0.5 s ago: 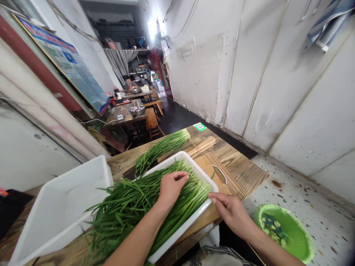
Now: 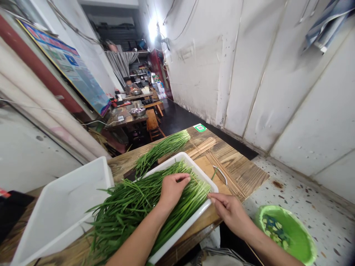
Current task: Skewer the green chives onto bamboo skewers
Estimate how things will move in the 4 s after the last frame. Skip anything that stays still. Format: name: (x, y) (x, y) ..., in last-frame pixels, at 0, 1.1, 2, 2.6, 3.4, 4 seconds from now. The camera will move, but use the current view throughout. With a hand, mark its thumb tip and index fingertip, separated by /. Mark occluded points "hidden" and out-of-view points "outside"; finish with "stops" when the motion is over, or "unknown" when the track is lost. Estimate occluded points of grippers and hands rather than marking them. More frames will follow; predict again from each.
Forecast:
left hand: (191, 178)/(192, 176) (182, 167)/(183, 165) (189, 174)/(190, 174) (187, 174)/(189, 180) (187, 174)/(191, 177) (192, 179)/(196, 180)

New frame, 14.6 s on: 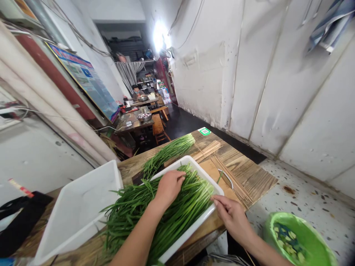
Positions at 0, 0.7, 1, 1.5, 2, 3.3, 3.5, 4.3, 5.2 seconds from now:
left hand: (185, 177)/(189, 174) (192, 176)/(195, 176) (194, 178)/(194, 177) (193, 176)/(193, 173) (194, 175)/(194, 173) (194, 176)/(193, 173) (194, 176)/(193, 173) (194, 176)/(193, 174) (196, 181)/(196, 177)
right hand: (214, 201)/(207, 199) (213, 199)/(206, 202) (214, 199)/(209, 207) (213, 199)/(207, 202) (214, 199)/(206, 199) (213, 200)/(206, 203) (213, 199)/(206, 203) (213, 199)/(209, 208) (210, 195)/(208, 204)

